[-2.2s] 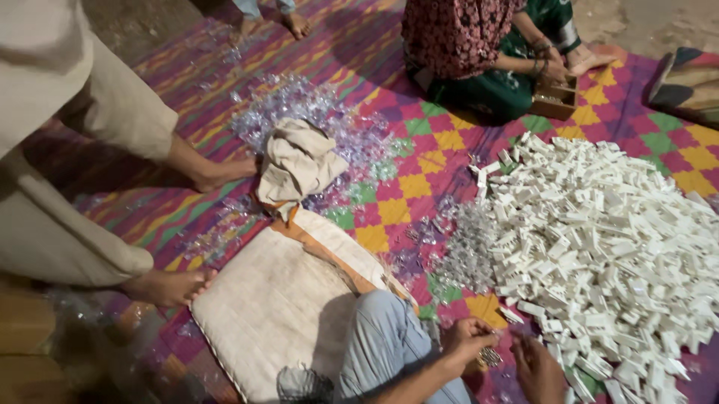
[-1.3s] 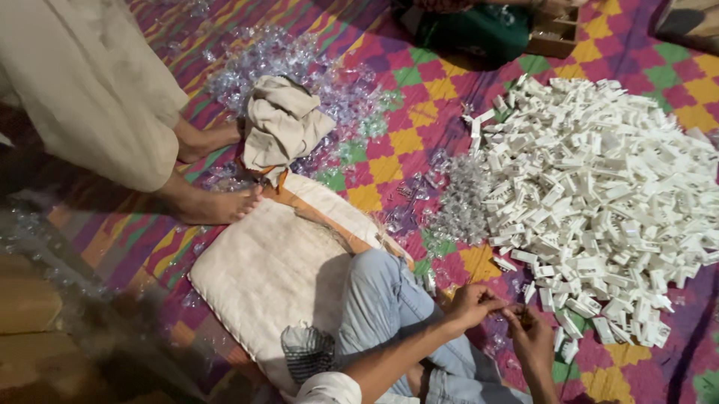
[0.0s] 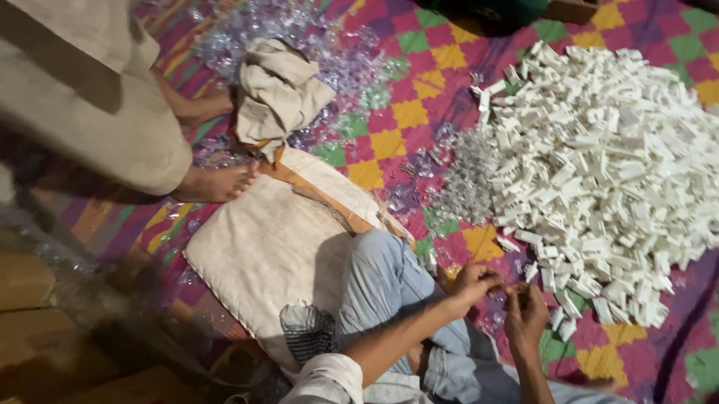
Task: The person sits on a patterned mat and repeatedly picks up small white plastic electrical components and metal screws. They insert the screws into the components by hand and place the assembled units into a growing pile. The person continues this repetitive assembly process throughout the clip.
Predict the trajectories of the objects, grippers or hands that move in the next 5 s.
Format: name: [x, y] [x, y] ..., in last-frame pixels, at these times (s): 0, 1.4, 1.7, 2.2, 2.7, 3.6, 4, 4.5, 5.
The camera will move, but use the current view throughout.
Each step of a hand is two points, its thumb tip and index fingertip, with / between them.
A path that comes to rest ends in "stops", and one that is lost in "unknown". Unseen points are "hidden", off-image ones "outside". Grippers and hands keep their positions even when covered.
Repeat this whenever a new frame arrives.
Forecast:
small clear plastic component: [506, 287] [499, 284] [484, 266] [472, 240] hidden hidden hidden hidden hidden
small clear plastic component: hidden hidden hidden hidden hidden hidden [476, 220] [491, 279] [492, 277]
left hand: [508, 272]/[509, 273] [496, 281]/[493, 282] [485, 262]/[484, 266] [468, 247]/[457, 228] [465, 247]/[439, 230] [468, 221]/[483, 205] [477, 210]/[482, 211] [489, 272]/[486, 271] [491, 273]/[483, 281]
right hand: [509, 288]/[512, 291] [504, 286]/[505, 285] [502, 288]/[507, 290] [519, 282]/[511, 282] [515, 284]/[510, 285] [513, 280]/[507, 284] [511, 280]/[506, 281] [491, 281]/[501, 273] [494, 283]/[500, 279]

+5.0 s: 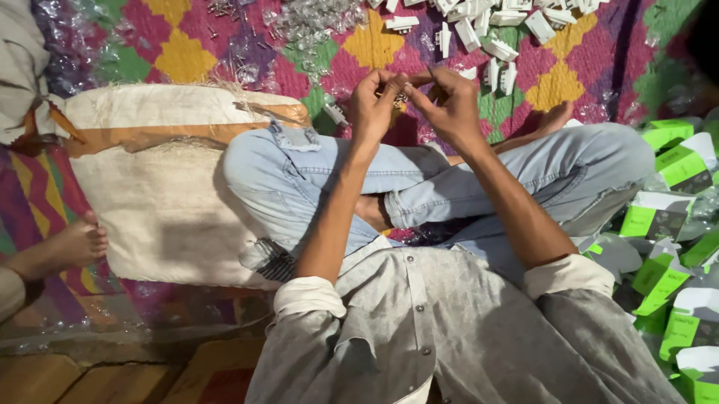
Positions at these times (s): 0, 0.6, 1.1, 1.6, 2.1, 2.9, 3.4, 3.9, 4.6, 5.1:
small clear plastic component: [404, 81] [407, 79] [408, 79] [413, 81] [409, 82] [409, 81] [417, 82] [426, 79] [421, 76] [412, 74]
left hand: [402, 77]/[400, 89] [399, 68]/[403, 82] [406, 73]/[408, 82] [404, 72]/[409, 84] [405, 70]/[401, 80] [411, 78]/[407, 73] [419, 79]/[398, 60] [428, 82]/[421, 79] [411, 74]/[416, 79] [408, 74]/[402, 72]
right hand: [408, 88]/[412, 79] [425, 76]/[423, 76] [413, 85]/[416, 79] [421, 84]/[424, 79] [419, 80]/[421, 77] [427, 71]/[427, 73] [425, 80]/[424, 81] [434, 73]/[433, 79] [437, 72]/[427, 83] [433, 84]/[431, 49]

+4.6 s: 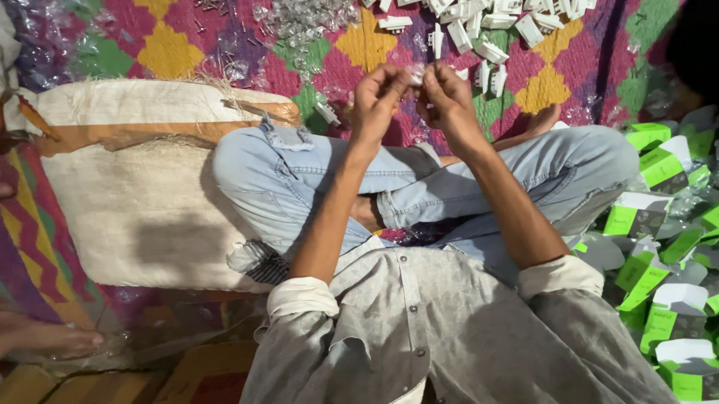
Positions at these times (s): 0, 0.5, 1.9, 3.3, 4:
left hand: [405, 74]/[409, 80] [402, 74]/[396, 72] [401, 77]/[399, 70] [406, 80]/[403, 72] [399, 79]/[405, 84]
right hand: [430, 73]/[420, 84] [428, 84]/[426, 50] [413, 91]/[407, 78] [416, 77]/[415, 72] [417, 80]/[418, 87]

